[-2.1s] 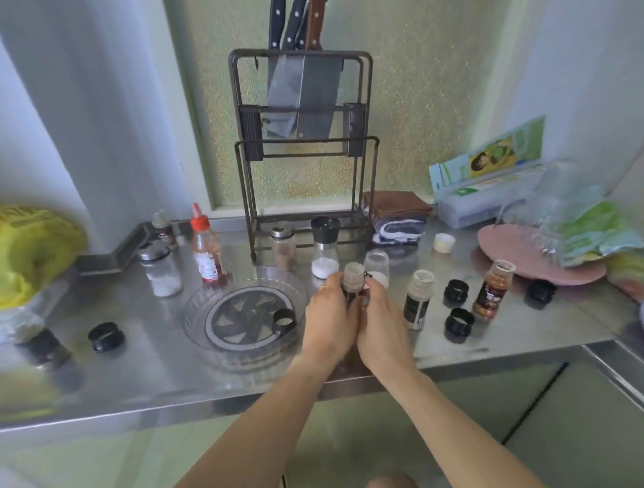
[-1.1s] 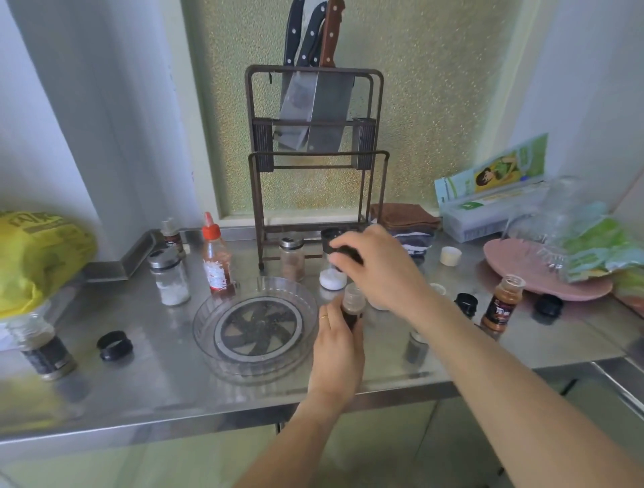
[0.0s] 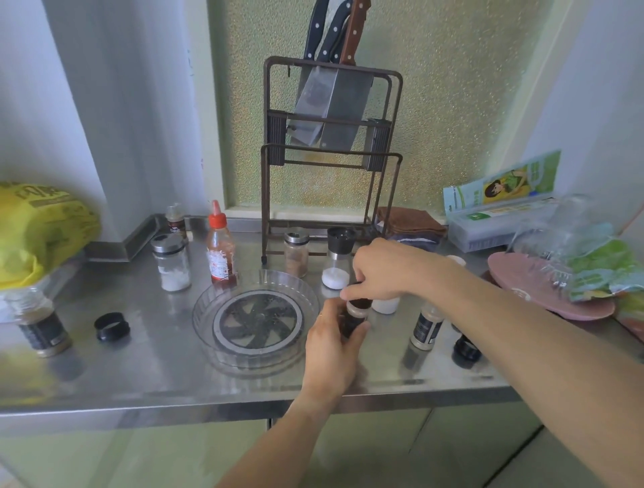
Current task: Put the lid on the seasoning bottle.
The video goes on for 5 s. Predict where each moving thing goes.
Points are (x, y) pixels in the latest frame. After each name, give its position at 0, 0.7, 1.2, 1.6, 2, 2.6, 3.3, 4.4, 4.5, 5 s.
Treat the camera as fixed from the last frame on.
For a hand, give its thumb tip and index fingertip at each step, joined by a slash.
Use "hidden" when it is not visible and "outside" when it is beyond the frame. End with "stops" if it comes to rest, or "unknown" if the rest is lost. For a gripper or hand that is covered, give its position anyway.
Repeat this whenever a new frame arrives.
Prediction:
black-label bottle of pale seasoning: (428, 327) (428, 327) (428, 327) (428, 327) (428, 327) (430, 315) (426, 320) (423, 321) (427, 323) (413, 319)
black screw cap: (467, 350) (467, 350) (467, 350) (467, 350) (467, 350) (477, 270) (434, 296) (433, 298) (435, 302) (423, 296)
left hand: (366, 324)/(356, 309) (366, 324)/(355, 312) (361, 325)/(350, 313) (363, 333)/(339, 307) (450, 360)/(435, 320) (434, 334)/(426, 318) (426, 335)/(423, 319) (426, 334)/(420, 321) (428, 335)/(423, 321) (419, 326)/(408, 313)
right hand: (344, 298)/(375, 288) (339, 287)/(379, 287) (355, 307)/(363, 294) (354, 307)/(367, 277) (481, 331)/(481, 315) (464, 281)/(470, 257) (430, 305)/(453, 301) (421, 305)/(420, 275) (418, 295)/(430, 273) (419, 301)/(430, 299)

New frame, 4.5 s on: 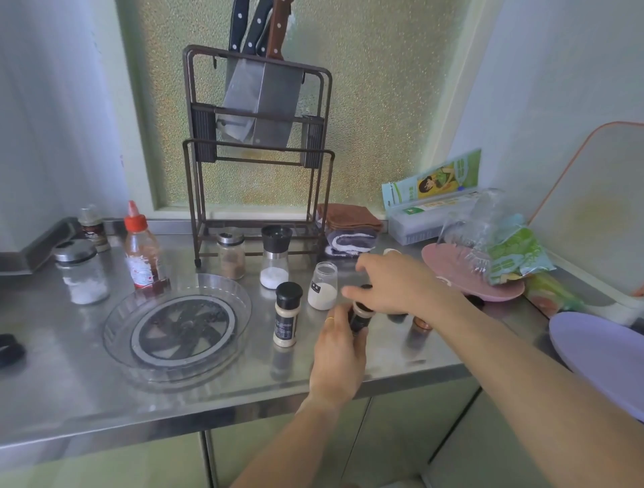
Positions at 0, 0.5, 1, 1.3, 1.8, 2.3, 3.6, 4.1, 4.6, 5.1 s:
black-label bottle of pale seasoning: (359, 316) (346, 313) stops
black screw cap: (364, 295) (352, 290) stops
bottle of red spice: (423, 322) (423, 322) (423, 322) (423, 322) (463, 289) (434, 303) (411, 311) (411, 310) (410, 312) (406, 315)
black screw cap: (476, 302) (476, 302) (476, 302) (476, 302) (474, 304) (453, 275) (416, 289) (415, 296) (416, 298) (414, 291)
left hand: (360, 328)/(355, 314) (350, 320)/(341, 307) (379, 364)/(367, 335) (447, 325)/(427, 290) (447, 309)/(437, 285) (426, 321)/(417, 295) (415, 320)/(412, 308) (415, 320)/(412, 305) stops
right hand: (346, 290)/(360, 268) (348, 295)/(359, 293) (388, 298)/(391, 271) (493, 305)/(493, 288) (466, 295)/(500, 287) (443, 284)/(439, 260) (405, 301)/(422, 289) (394, 288)/(432, 288) (400, 291)/(427, 292) (400, 302)/(412, 285)

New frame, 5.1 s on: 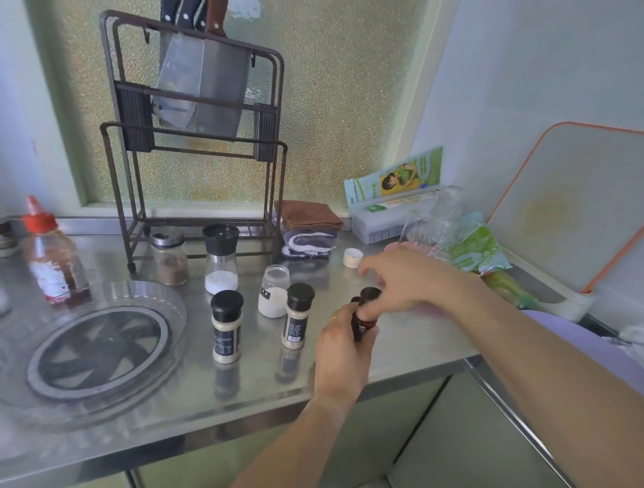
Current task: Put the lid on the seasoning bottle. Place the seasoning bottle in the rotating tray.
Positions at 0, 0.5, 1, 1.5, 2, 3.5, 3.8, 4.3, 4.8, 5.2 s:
clear rounded jar of white seasoning: (274, 292) (274, 292) (274, 292) (275, 293) (282, 246) (248, 271) (247, 274) (250, 277) (266, 246) (284, 257)
cream-colored lid: (352, 258) (352, 258) (352, 258) (349, 254) (326, 184) (250, 209) (244, 213) (246, 220) (258, 197) (286, 220)
left hand: (373, 327)/(365, 309) (378, 338)/(354, 294) (285, 244)/(293, 222) (273, 299)/(287, 269) (289, 257)/(280, 230) (243, 267)/(249, 248) (246, 270)/(247, 246) (250, 279)/(246, 249) (269, 246)/(252, 215) (281, 248)/(257, 218)
right hand: (353, 309)/(368, 289) (363, 306)/(365, 294) (353, 241)/(357, 222) (344, 259)/(346, 245) (317, 187)/(314, 179) (279, 227)/(226, 206) (233, 240)/(223, 206) (234, 243)/(228, 210) (235, 204)/(251, 191) (268, 239)/(282, 217)

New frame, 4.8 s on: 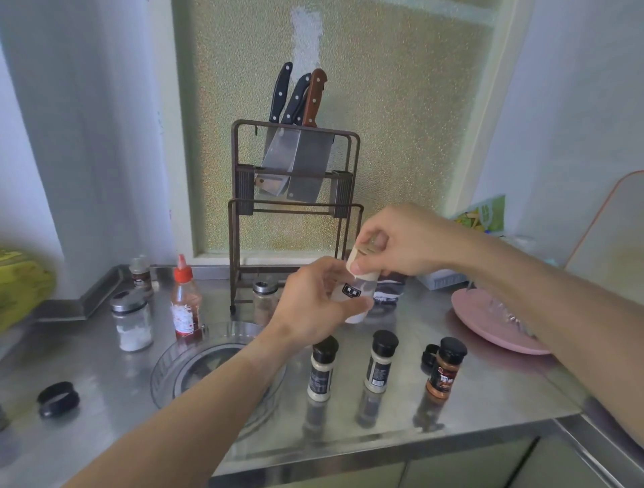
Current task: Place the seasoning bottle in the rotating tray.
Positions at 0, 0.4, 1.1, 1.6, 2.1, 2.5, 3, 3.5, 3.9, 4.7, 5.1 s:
clear rounded jar of white seasoning: (355, 297) (364, 304) (359, 335) stops
cream-colored lid: (363, 262) (372, 274) (368, 312) stops
black-label bottle of brown seasoning: outside outside outside outside outside outside (47, 370) (115, 389) (113, 396) (113, 396) (109, 392)
black screw cap: (431, 356) (431, 356) (431, 356) (425, 357) (273, 248) (43, 336) (86, 326) (131, 358) (124, 371) (130, 362) (123, 360)
left hand: (371, 300)/(353, 274) (372, 300)/(348, 272) (290, 295)/(274, 299) (185, 296)/(172, 300) (32, 324)/(6, 309) outside (67, 388)/(60, 371) (136, 392)/(132, 368) (134, 392)/(129, 369) (134, 392)/(125, 373) (127, 394)/(112, 374)
right hand: (348, 268)/(355, 255) (358, 291)/(368, 271) (421, 330)/(427, 326) (414, 367)/(421, 350) (251, 277)/(257, 253) (22, 363)/(50, 330) (93, 350)/(71, 318) (119, 378)/(116, 360) (77, 382)/(141, 349) (101, 394)/(111, 357) (88, 382)/(114, 364)

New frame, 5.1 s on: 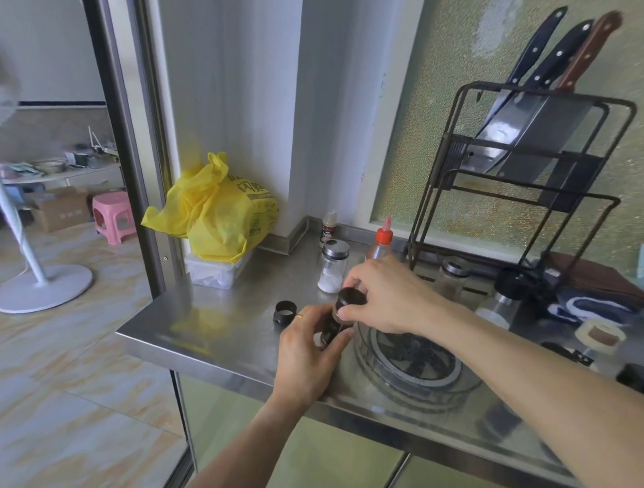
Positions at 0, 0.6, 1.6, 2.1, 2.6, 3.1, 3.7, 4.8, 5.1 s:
black-label bottle of brown seasoning: (336, 323) (506, 317) (518, 347) stops
black screw cap: (350, 300) (525, 289) (533, 325) stops
spice bottle with dark red label: (328, 228) (328, 228) (328, 228) (328, 228) (322, 219) (326, 255) (348, 348) (343, 351) (343, 352)
black screw cap: (285, 313) (285, 313) (285, 313) (283, 311) (281, 309) (367, 307) (360, 314) (348, 321) (351, 321)
left hand: (352, 330)/(343, 310) (360, 334)/(349, 314) (304, 230)/(297, 226) (332, 227)/(316, 213) (332, 223)/(320, 218) (337, 259)/(328, 250) (361, 351)/(353, 327) (351, 360)/(344, 336) (350, 359)/(341, 337)
right hand: (335, 310)/(349, 301) (518, 306)/(521, 290) (361, 301)/(372, 288) unknown

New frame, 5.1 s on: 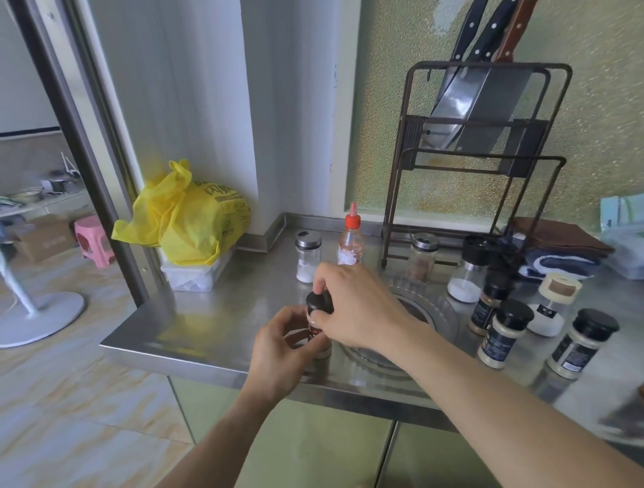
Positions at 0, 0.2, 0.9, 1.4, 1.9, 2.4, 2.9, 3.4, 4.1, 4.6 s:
spice bottle with dark red label: (318, 333) (318, 335) (315, 329) (317, 328) (258, 275) (259, 281) stops
black screw cap: (319, 302) (322, 304) (324, 304) (322, 300) (257, 256) stops
sauce squeeze bottle with red nozzle: (350, 242) (350, 242) (350, 242) (350, 242) (350, 242) (352, 238) (398, 260) (394, 256) (403, 264) (403, 264)
glass salt shaker with metal lid: (308, 256) (308, 256) (308, 256) (308, 256) (308, 256) (308, 256) (313, 248) (369, 258) (399, 220) (399, 220)
left hand: (326, 339)/(316, 320) (328, 339)/(317, 323) (328, 340)/(317, 326) (327, 339)/(314, 331) (268, 279)/(256, 266) (318, 240)/(299, 196) (328, 255)/(302, 232) (386, 280)/(363, 240) (416, 230)/(380, 189) (438, 240)/(449, 223)
right hand: (308, 306)/(317, 283) (308, 311)/(318, 291) (315, 316)/(328, 304) (312, 312)/(324, 301) (351, 242)/(371, 231) (342, 237)/(359, 231) (383, 261)/(399, 254) (387, 271)/(400, 251) (427, 254)/(441, 223) (476, 256)/(498, 232)

